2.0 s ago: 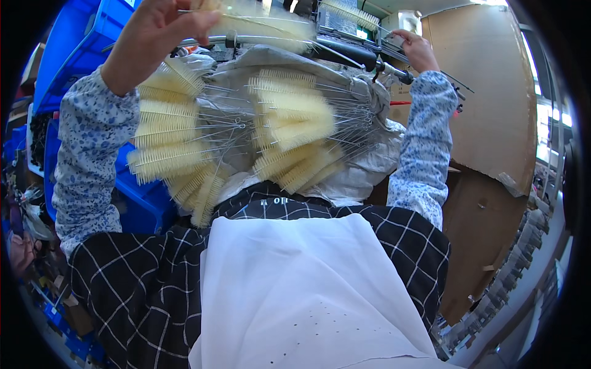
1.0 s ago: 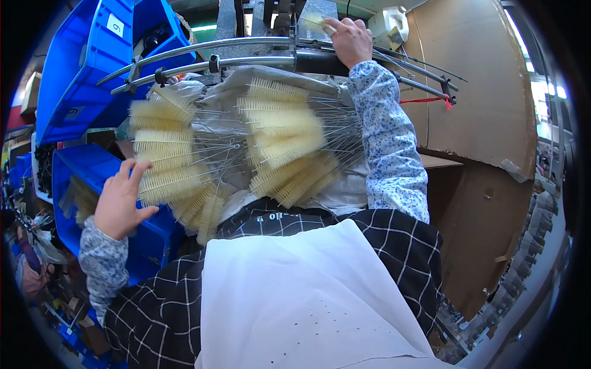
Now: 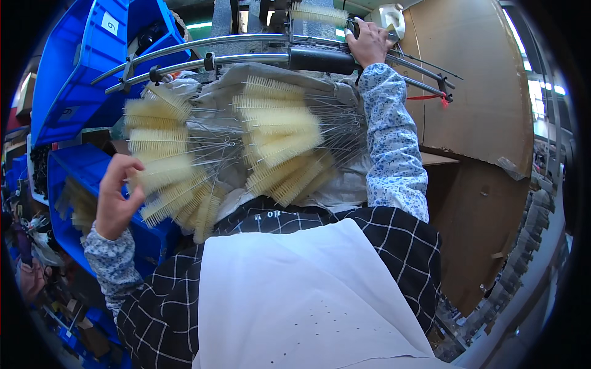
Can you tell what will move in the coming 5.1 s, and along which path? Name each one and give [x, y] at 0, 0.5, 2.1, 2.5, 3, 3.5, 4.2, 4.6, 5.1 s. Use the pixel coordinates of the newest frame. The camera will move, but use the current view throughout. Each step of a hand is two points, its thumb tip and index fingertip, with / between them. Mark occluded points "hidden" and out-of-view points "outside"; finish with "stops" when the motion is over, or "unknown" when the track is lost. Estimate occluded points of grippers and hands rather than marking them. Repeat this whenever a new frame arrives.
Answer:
yellow bottle brush with wire handle: [320, 15] [281, 8] [316, 56] hidden hidden hidden hidden hidden hidden
yellow bottle brush with wire handle: [166, 173] [96, 162] [235, 93] [309, 26] [315, 19] [317, 14] [303, 10] [268, 3] [338, 12]
yellow bottle brush with wire handle: [206, 217] [206, 217] [206, 217] [206, 217] [212, 206] [211, 199] [140, 180] [97, 161] [104, 128]
left hand: [137, 187]/[138, 167] [64, 191]/[57, 166] [190, 82]/[200, 62] [206, 204]/[199, 179] [206, 227]/[202, 199] [195, 216]/[204, 186] [118, 194]/[113, 154] [57, 176]/[55, 146] [44, 144]/[46, 115]
right hand: [354, 31]/[360, 19] [312, 23]/[315, 13] [385, 58]/[374, 48] [320, 39]/[311, 26] [330, 25]/[322, 12] [335, 16]/[329, 8] [332, 26]/[336, 16] [300, 18]/[302, 9] [371, 18]/[372, 15]

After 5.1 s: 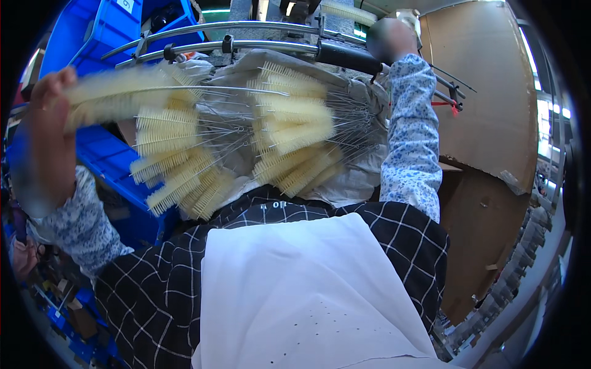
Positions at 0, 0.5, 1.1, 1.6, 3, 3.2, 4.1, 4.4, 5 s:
yellow bottle brush with wire handle: [351, 13] [283, 94] hidden hidden hidden hidden hidden hidden hidden
yellow bottle brush with wire handle: [120, 94] [293, 60] [334, 15] [337, 17] [319, 11] [292, 6] [345, 15] [340, 46] hidden
yellow bottle brush with wire handle: hidden hidden [176, 117] [178, 111] [122, 80] [119, 79] [148, 40] [259, 61] [338, 21]
yellow bottle brush with wire handle: hidden hidden hidden hidden hidden hidden hidden [167, 155] [177, 137]
left hand: [60, 103]/[66, 77] [256, 48]/[262, 34] [169, 112]/[169, 80] [158, 116]/[165, 95] [84, 97]/[82, 74] [82, 98]/[80, 75] [109, 59]/[112, 34] [211, 51]/[226, 29] [157, 157]/[163, 120]
right hand: [383, 21]/[384, 19] [355, 63]/[338, 47] [344, 36]/[334, 24] [349, 27]/[345, 16] [346, 28]/[349, 18] [323, 23]/[326, 14] [382, 29]/[384, 23] [393, 59]/[384, 53] [353, 30]/[348, 18]

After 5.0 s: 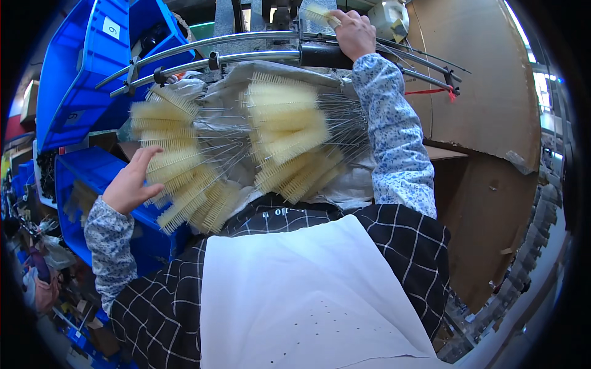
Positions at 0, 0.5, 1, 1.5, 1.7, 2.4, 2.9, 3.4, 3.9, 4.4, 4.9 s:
yellow bottle brush with wire handle: [322, 17] [315, 14] [320, 11] [312, 10] [283, 9] [317, 10] [345, 20] [291, 138] hidden hidden hidden
yellow bottle brush with wire handle: [174, 163] [172, 149] [140, 132] [96, 128] [84, 135] [81, 116] [172, 123] [317, 26] [313, 15] [314, 9] [308, 9]
yellow bottle brush with wire handle: hidden hidden hidden hidden hidden [169, 185] [169, 185] [169, 185] [171, 176] [137, 148] [92, 140]
left hand: [158, 185]/[158, 146] [147, 160]/[145, 145] [106, 154]/[98, 130] [64, 153]/[58, 133] [50, 163]/[43, 145] [32, 160]/[31, 138] [131, 100]/[127, 78] [192, 162]/[180, 119] [157, 198]/[151, 175] [107, 160]/[100, 141] [51, 167]/[45, 147]
right hand: [339, 24]/[332, 12] [329, 21]/[323, 11] [324, 17]/[325, 0] [341, 25]/[344, 13] [317, 22]/[320, 13] [346, 23]/[348, 14] [393, 41]/[385, 36] [332, 39]/[326, 25] [326, 21]/[321, 9] [334, 15]/[332, 1] [340, 23]/[343, 13]

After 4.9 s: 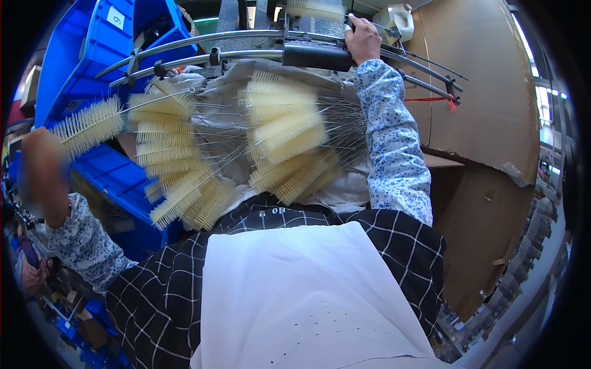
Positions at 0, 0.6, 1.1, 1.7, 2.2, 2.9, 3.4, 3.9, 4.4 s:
yellow bottle brush with wire handle: [317, 9] [273, 3] [339, 11] hidden hidden hidden hidden hidden hidden
yellow bottle brush with wire handle: [88, 127] [82, 115] [147, 79] [270, 69] [326, 16] [324, 13] [331, 13] [291, 7] [287, 4]
bunch of yellow bottle brushes: [289, 137] [289, 137] [289, 137] [289, 137] [289, 137] [290, 152] [290, 150] [290, 135] [299, 137]
left hand: [44, 152]/[41, 131] [35, 142]/[32, 118] [83, 99]/[85, 58] [234, 94]/[226, 55] [235, 131]/[236, 88] [314, 132]/[300, 87] [314, 131]/[304, 91] [263, 123]/[260, 80] [269, 82]/[273, 65]
right hand: [348, 26]/[352, 16] [312, 17]/[315, 8] [378, 19]/[379, 14] [309, 64]/[295, 52] [343, 24]/[339, 12] [337, 17]/[328, 8] [363, 31]/[367, 19] [325, 23]/[327, 13] [321, 22]/[323, 12]

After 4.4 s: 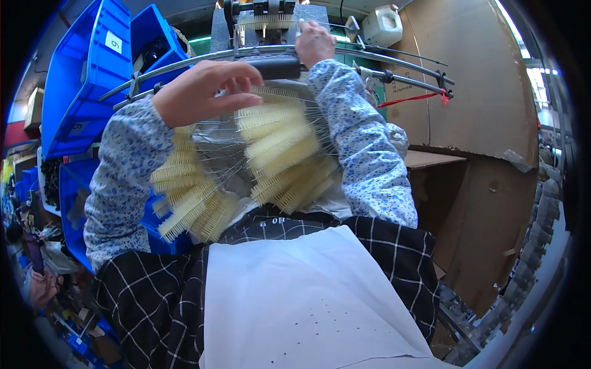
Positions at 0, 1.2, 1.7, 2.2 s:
bunch of yellow bottle brushes: [284, 149] [289, 163] [280, 157] [299, 186]
left hand: [252, 103]/[255, 86] [309, 129]/[297, 92] [309, 127]/[303, 103] [336, 161]/[333, 141]
right hand: [302, 35]/[304, 25] [353, 161]/[342, 169] [351, 142]/[329, 135] [362, 159]/[355, 149]

